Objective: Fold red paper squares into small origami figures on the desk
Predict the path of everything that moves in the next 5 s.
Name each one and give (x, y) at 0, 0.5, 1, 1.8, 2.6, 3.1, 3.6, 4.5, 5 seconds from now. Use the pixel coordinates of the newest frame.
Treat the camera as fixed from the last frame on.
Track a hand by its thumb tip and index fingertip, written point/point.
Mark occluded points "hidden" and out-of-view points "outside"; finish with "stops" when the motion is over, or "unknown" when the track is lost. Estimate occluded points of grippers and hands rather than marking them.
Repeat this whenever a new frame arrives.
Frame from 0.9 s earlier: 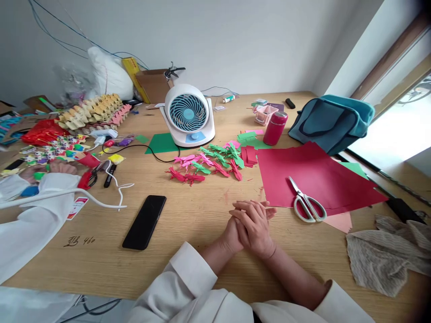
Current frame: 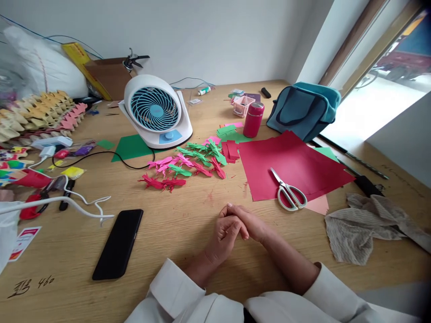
white-handled scissors: (288, 192) (288, 192) (284, 190) (305, 183) (303, 188) (307, 195) stops
red paper sheet: (272, 169) (272, 169) (272, 169) (275, 175) (280, 241) (273, 251) (254, 277) (239, 286) (236, 251)
left hand: (241, 222)/(247, 240) (248, 228)/(250, 238) (259, 209)/(261, 194) (267, 213)/(266, 193) (254, 303)/(257, 260) outside/(255, 271) outside/(243, 288) (224, 316)/(235, 302) (213, 261)/(216, 249)
right hand: (227, 203)/(222, 221) (233, 203)/(240, 215) (284, 196)/(289, 190) (304, 190)/(307, 190) (305, 193)/(310, 191) (294, 232)/(291, 217) outside/(269, 276) (281, 317)/(261, 283) (268, 264)/(261, 256)

